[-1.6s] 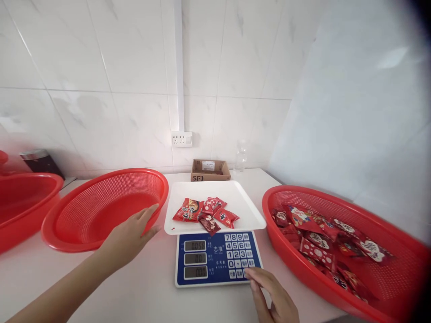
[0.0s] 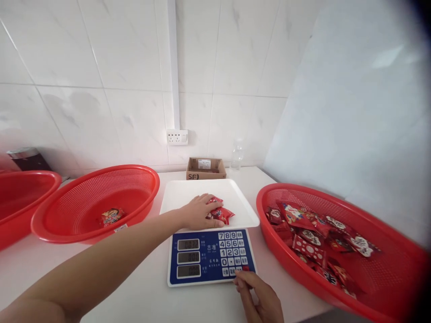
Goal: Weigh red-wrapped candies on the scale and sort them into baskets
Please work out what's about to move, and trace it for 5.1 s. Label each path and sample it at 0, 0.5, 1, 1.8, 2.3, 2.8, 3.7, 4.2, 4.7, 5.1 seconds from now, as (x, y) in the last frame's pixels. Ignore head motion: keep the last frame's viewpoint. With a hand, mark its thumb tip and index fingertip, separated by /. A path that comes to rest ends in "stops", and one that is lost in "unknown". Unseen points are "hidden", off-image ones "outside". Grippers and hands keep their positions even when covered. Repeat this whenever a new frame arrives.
bunch of dark red and dotted candies: (213, 206) (199, 191) (172, 201) (122, 221) (122, 221) hidden hidden hidden hidden hidden
red candy packet with white logo: (224, 215) (224, 215) (224, 215) (187, 207) (123, 186) hidden hidden hidden hidden hidden
tiny pinkish-red candy: hidden (215, 193) (215, 193) (188, 182) hidden hidden hidden hidden hidden hidden
small red candy: hidden hidden hidden hidden hidden hidden (216, 191) (218, 209) stops
left hand: (225, 227)/(224, 204) (207, 195)/(201, 193) (159, 199)/(160, 189) (196, 176)/(201, 182) (148, 182)/(146, 182) unknown
right hand: (240, 282)/(235, 276) (240, 282)/(234, 275) (220, 224)/(217, 206) (194, 172)/(186, 183) (234, 176)/(231, 167) (294, 231)/(285, 218) (207, 198)/(205, 188) (243, 203)/(236, 190) (292, 236)/(277, 215) (304, 212)/(293, 202)

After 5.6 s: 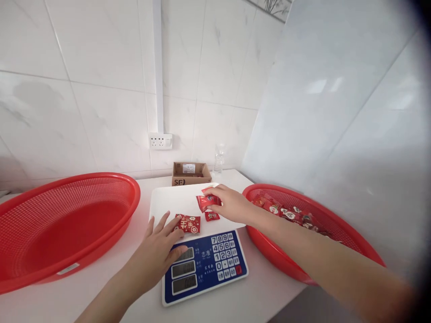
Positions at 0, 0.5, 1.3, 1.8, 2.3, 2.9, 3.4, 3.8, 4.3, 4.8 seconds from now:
puffy red candy packet: (203, 203) (191, 210) stops
red candy packet with gold edge: (212, 200) (212, 205) (213, 217) (203, 204) stops
dark red and black candy packet: hidden hidden hidden hidden hidden (262, 191) (206, 214) (205, 219) (207, 224) (207, 224)
yellow and white candy packet: hidden hidden hidden hidden (276, 227) (263, 210) (217, 234) (220, 229) (230, 225) (233, 222)
left hand: (186, 245)/(186, 238) (188, 246)/(187, 236) (187, 245)/(182, 239) (183, 245)/(185, 230) (183, 243)/(183, 225) (185, 245)/(187, 225) (187, 250)/(190, 226) (189, 251)/(191, 230) stops
right hand: (209, 207)/(203, 195) (207, 217)/(201, 199) (221, 214)/(212, 202) (270, 233)/(261, 213) (274, 215)/(273, 215) (257, 196)/(256, 196) (207, 219)/(207, 217) (212, 218)/(212, 214) (216, 210)/(213, 201) (218, 218)/(219, 215)

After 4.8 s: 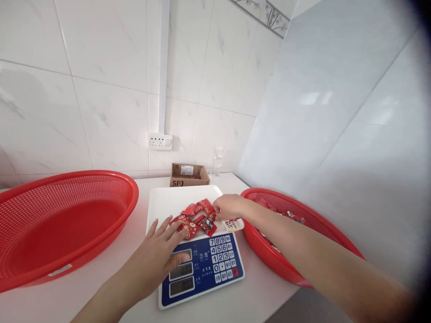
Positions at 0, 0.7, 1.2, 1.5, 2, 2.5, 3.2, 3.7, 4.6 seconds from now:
yellow and white candy packet: (232, 224) (228, 221) (228, 221) (228, 221) (224, 218) (200, 212) stops
left hand: (189, 253)/(191, 232) (188, 254)/(189, 232) (184, 244)/(185, 225) (177, 230)/(176, 211) (175, 230)/(174, 211) (172, 228)/(172, 210) (167, 219)/(166, 207) (176, 230)/(176, 217) (173, 230)/(175, 218)
right hand: (217, 220)/(218, 217) (217, 217)/(216, 211) (222, 210)/(222, 208) (257, 214)/(259, 217) (224, 224)/(220, 217) (214, 209)/(201, 195) (258, 241)/(248, 226) (257, 241)/(249, 227) (197, 243)/(189, 225)

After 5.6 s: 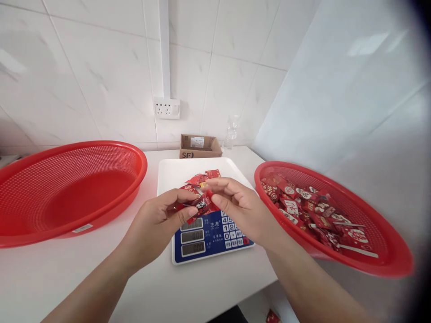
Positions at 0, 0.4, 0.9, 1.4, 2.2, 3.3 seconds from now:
red candy packet with gold edge: (213, 174) (213, 174) (214, 178) (214, 178) (252, 184) (248, 214)
dark red and black candy packet: (201, 203) (172, 178) (171, 177) (173, 179) (185, 180) (217, 187)
yellow and white candy packet: (204, 186) (206, 188) (216, 200) stops
left hand: (197, 207)/(199, 200) (166, 178)/(165, 175) (161, 179)/(160, 171) (162, 179)/(158, 168) (180, 193)/(181, 180) (183, 193)/(181, 184)
right hand: (211, 197)/(203, 187) (214, 192)/(205, 180) (222, 180)/(212, 174) (213, 183)/(211, 175) (247, 161)/(240, 171) (231, 194)/(229, 198)

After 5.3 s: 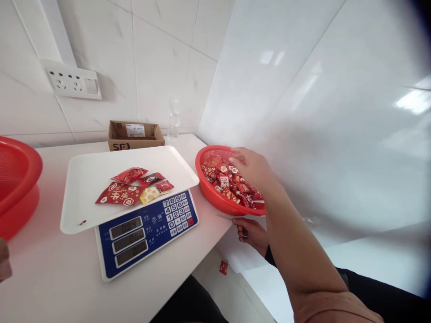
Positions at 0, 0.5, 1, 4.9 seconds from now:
right hand: (233, 159)/(230, 151) (233, 229)/(223, 225) (238, 231)/(226, 218) (231, 233)/(226, 235)

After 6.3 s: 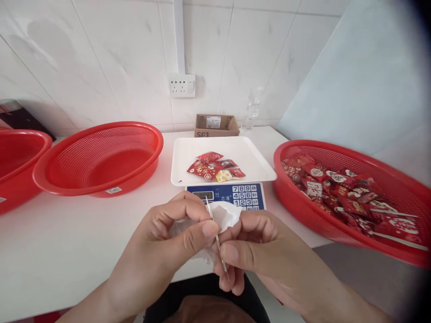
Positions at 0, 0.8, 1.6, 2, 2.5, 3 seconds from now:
white tissue: (214, 230) (199, 222) (192, 244) (196, 245) (198, 245) (179, 234)
thin metal pick: (217, 237) (216, 230) (225, 223) (204, 226) hidden hidden
left hand: (216, 224)/(215, 243) (189, 213)/(198, 214) (192, 210)/(193, 211) (189, 209)/(191, 205) (218, 253)/(199, 221) (189, 227)/(172, 194)
right hand: (220, 251)/(219, 255) (216, 238)/(218, 243) (220, 224)/(225, 234) (207, 242)/(216, 248) (206, 259)/(220, 258) (208, 242)/(202, 222)

